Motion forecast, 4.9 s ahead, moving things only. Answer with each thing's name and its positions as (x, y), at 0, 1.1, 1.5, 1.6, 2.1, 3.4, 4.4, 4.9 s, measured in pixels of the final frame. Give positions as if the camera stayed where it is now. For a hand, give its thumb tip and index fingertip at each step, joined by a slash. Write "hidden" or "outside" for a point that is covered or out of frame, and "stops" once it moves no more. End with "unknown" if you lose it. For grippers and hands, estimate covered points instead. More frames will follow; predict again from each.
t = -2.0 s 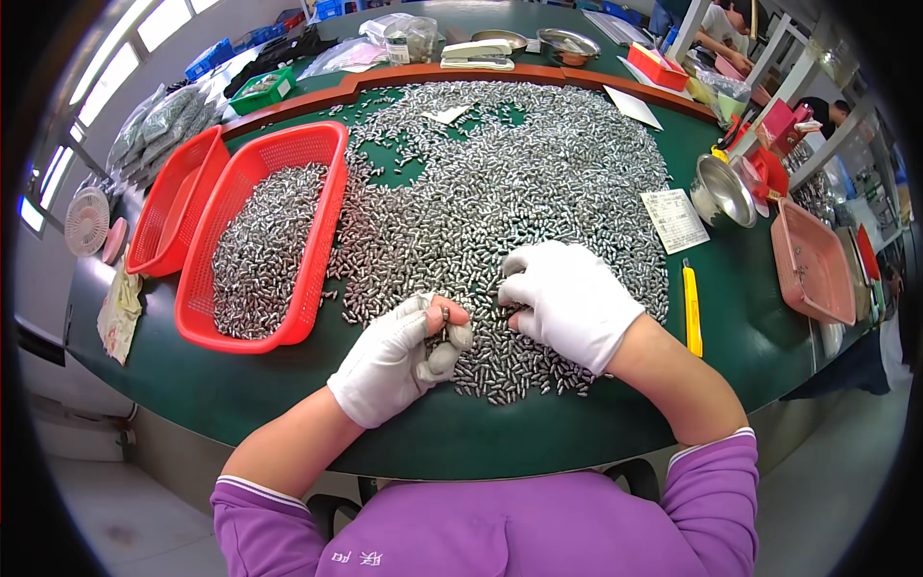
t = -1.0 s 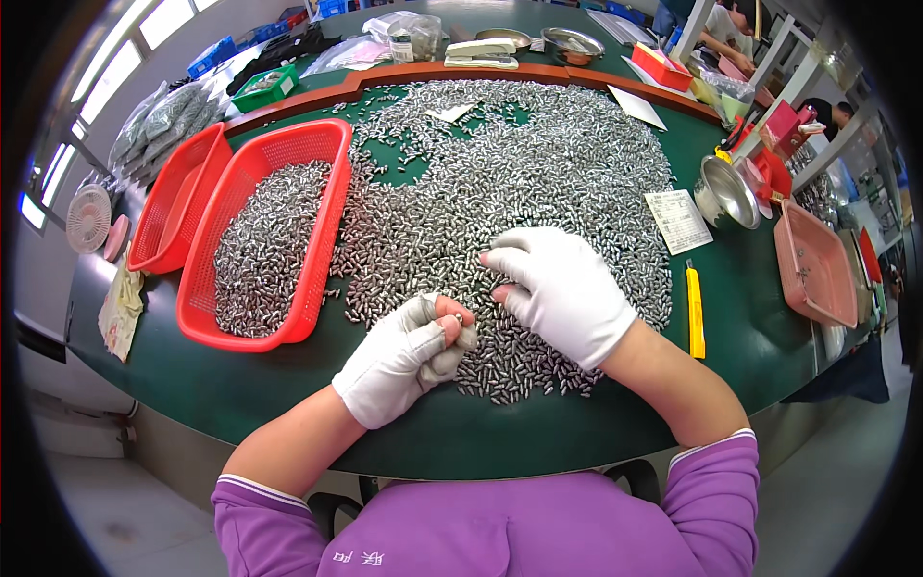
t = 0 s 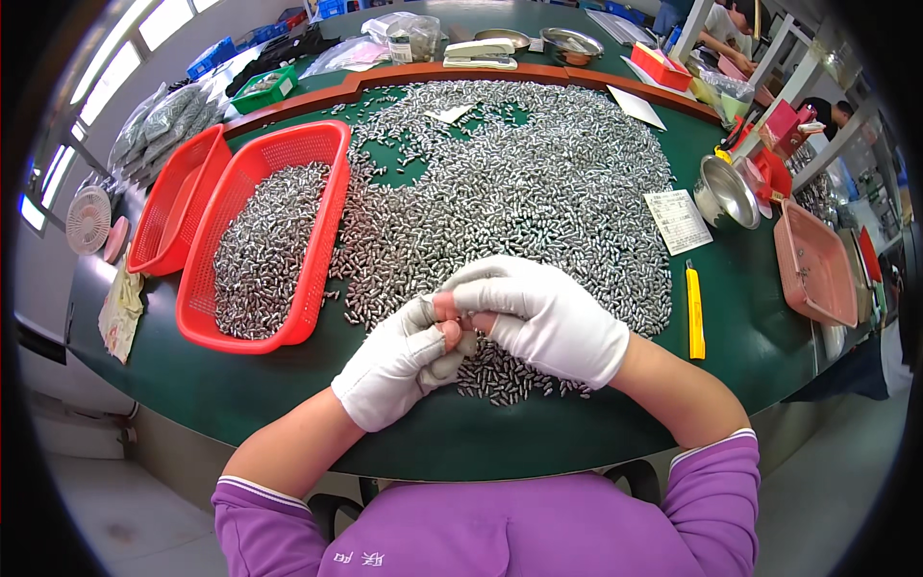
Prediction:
right hand: (471, 327)/(453, 305) (480, 319)/(474, 301) (502, 305)/(493, 282) (504, 308)/(501, 291) (521, 304)/(525, 293) (503, 313)/(507, 304) (509, 305)/(514, 299) (477, 318)/(479, 305)

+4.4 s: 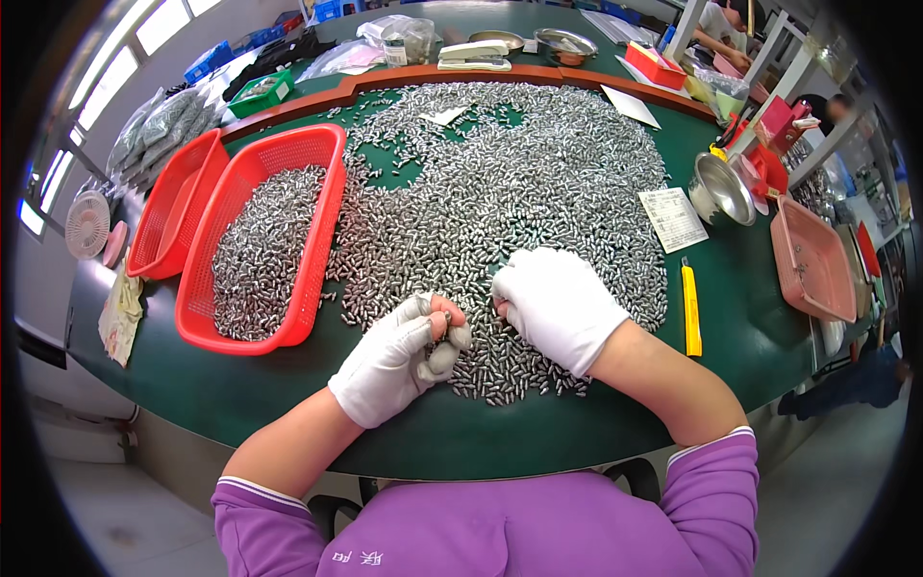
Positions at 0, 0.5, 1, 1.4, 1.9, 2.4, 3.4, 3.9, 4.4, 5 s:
left hand: (441, 316)/(454, 316) (448, 333)/(462, 322) (446, 324)/(458, 331) (444, 320)/(462, 334) (451, 325)/(460, 324) (452, 331)/(460, 317) (444, 319)/(458, 322) (451, 329)/(454, 319) (450, 325)/(454, 321) (446, 320)/(457, 323)
right hand: (506, 305)/(511, 299) (474, 317)/(475, 305) (476, 316)/(454, 296) (492, 318)/(496, 309) (489, 326)/(494, 316) (466, 318)/(458, 312) (500, 315)/(507, 311) (471, 321)/(463, 305) (476, 316)/(474, 301) (494, 310)/(483, 291)

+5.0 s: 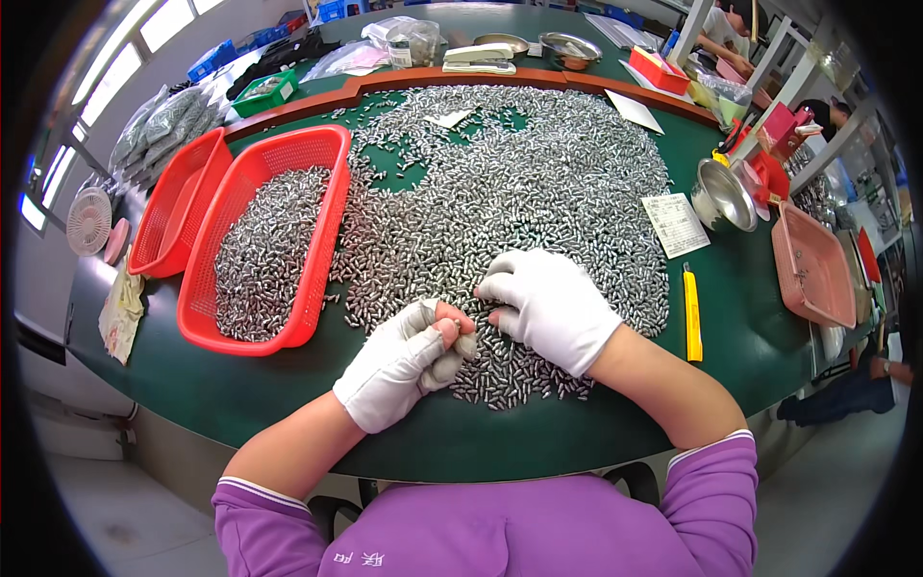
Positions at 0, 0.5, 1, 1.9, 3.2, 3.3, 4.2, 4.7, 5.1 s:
left hand: (449, 323)/(460, 326) (446, 316)/(461, 323) (438, 318)/(455, 319) (418, 291)/(451, 303) (446, 318)/(457, 319) (445, 316)/(457, 319) (445, 316)/(456, 317) (433, 310)/(441, 307) (448, 329)/(457, 316)
right hand: (497, 313)/(486, 294) (489, 303)/(484, 287) (592, 186)/(600, 176) (472, 268)/(462, 239) (488, 299)/(482, 271) (493, 299)/(492, 282) (487, 293)/(481, 279) (491, 308)/(492, 294) (469, 324)/(465, 308)

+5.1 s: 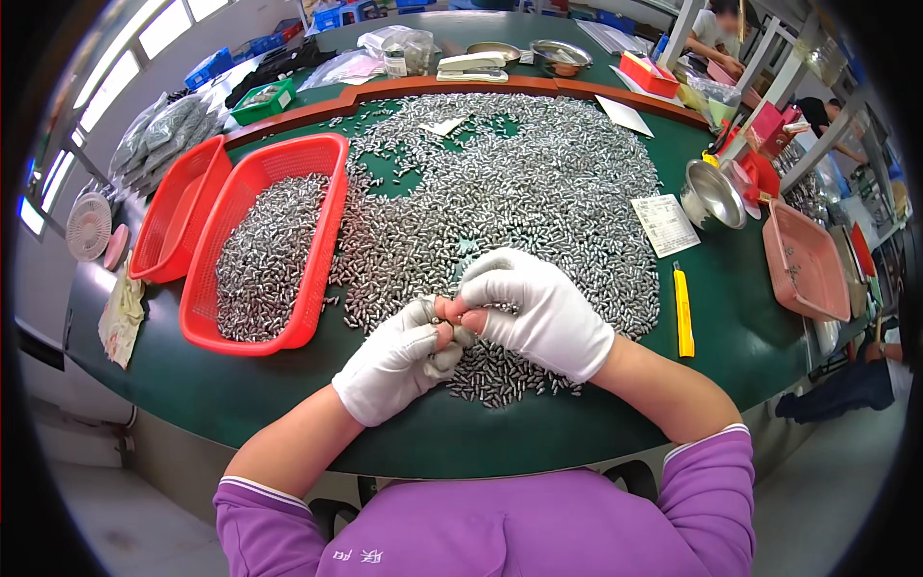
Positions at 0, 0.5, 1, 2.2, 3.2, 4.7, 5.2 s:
left hand: (444, 327)/(453, 316) (437, 318)/(449, 321) (443, 325)/(454, 319) (445, 327)/(460, 317) (436, 312)/(454, 318) (432, 308)/(447, 324) (439, 322)/(453, 318)
right hand: (465, 323)/(460, 308) (490, 309)/(480, 271) (485, 300)/(493, 292) (486, 302)/(490, 291) (511, 306)/(515, 294) (493, 299)/(499, 288) (476, 313)/(478, 297)

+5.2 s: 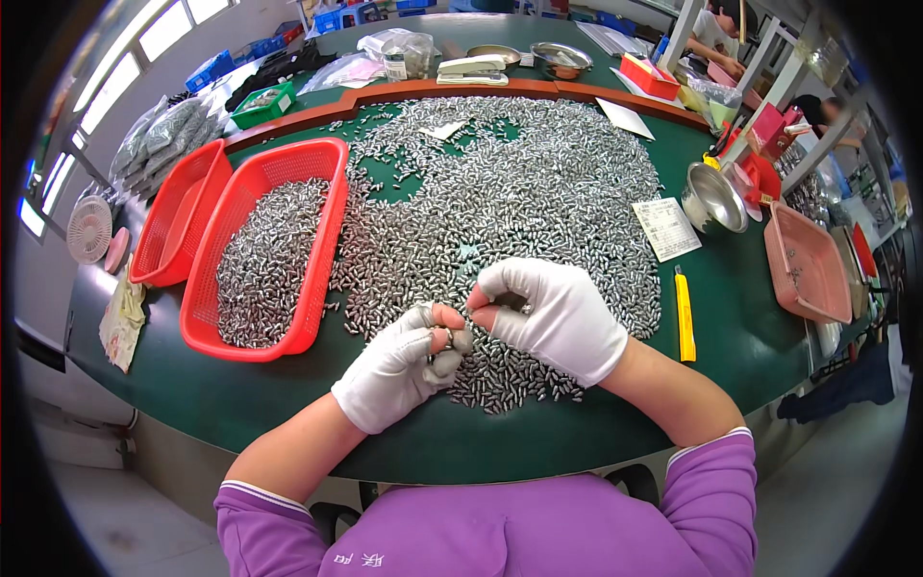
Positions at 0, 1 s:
small silver metal pellet: (469, 313) (438, 318)
right hand: (477, 319)/(479, 303) (502, 306)/(510, 299)

